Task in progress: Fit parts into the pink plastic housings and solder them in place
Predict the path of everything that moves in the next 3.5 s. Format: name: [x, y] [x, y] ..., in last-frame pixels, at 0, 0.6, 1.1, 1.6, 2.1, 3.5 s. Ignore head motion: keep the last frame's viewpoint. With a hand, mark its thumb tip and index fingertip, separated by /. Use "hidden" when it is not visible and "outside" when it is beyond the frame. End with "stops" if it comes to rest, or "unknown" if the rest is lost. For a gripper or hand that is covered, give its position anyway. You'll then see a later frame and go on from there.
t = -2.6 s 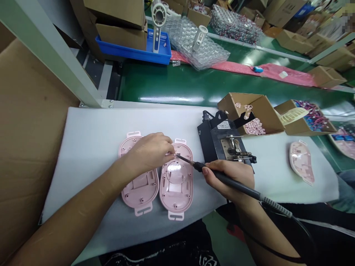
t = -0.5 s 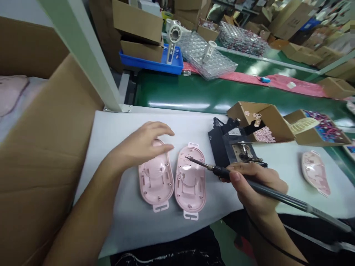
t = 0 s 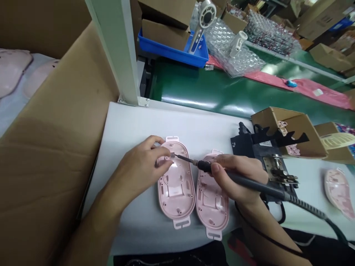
black soldering iron: [233, 177] [226, 177] [223, 178] [223, 178] [222, 178] [339, 178]
pink plastic housing: [176, 183] [176, 183] [176, 183] [176, 183] [176, 183] [192, 193]
left hand: [169, 158]/[169, 155] [167, 154]/[172, 154] [167, 155]/[171, 156] [167, 156]/[171, 155] [167, 155]/[171, 155] [187, 156]/[183, 148]
right hand: [212, 163]/[215, 171] [208, 166]/[209, 170] [204, 167]/[204, 172] [204, 167]/[204, 173] [205, 168]/[206, 172] [307, 162]/[321, 153]

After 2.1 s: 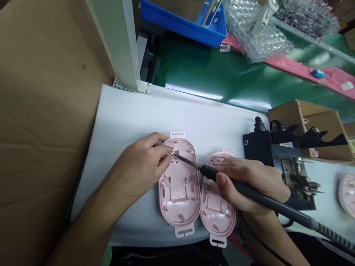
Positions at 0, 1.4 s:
black soldering iron: [240, 188] outside
pink plastic housing: [179, 184] [199, 202]
left hand: [169, 152]/[173, 151] [195, 157]/[190, 145]
right hand: [215, 171]/[218, 177] [343, 171]/outside

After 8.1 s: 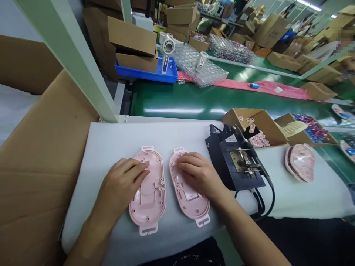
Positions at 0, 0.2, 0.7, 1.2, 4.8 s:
pink plastic housing: [189, 186] [190, 188] [190, 189] [190, 188] [199, 179]
left hand: [147, 170]/[148, 168] [146, 170]/[148, 168] [143, 166]/[146, 166] [143, 167]/[147, 162] [201, 184]/[205, 171]
right hand: [183, 168]/[175, 168] [184, 170]/[176, 169] [186, 169]/[177, 168] [188, 169]/[178, 167] [285, 139]/[279, 132]

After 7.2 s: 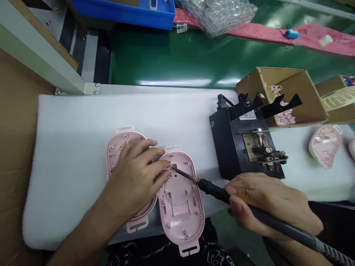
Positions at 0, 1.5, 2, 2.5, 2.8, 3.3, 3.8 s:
black soldering iron: [241, 206] [235, 202] [236, 204] [177, 189] [155, 178] stops
left hand: [168, 168]/[170, 165] [168, 167]/[171, 164] [170, 168]/[171, 165] [111, 160]/[113, 150] [115, 158]/[120, 152] stops
right hand: [229, 191]/[231, 200] [219, 190]/[218, 193] [226, 192]/[223, 198] [169, 173]/[165, 177] [155, 162]/[152, 172] [154, 164]/[151, 171] [154, 167]/[151, 173]

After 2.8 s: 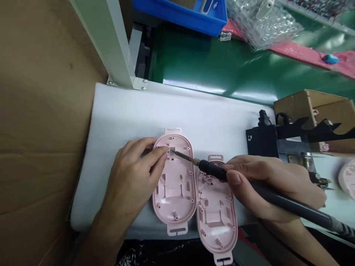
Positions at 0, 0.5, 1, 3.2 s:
black soldering iron: [250, 186] [245, 186] [247, 187] outside
pink plastic housing: [174, 180] [174, 180] [174, 180] [187, 199]
right hand: [226, 167]/[228, 177] [221, 168]/[223, 176] [221, 172]/[223, 178] outside

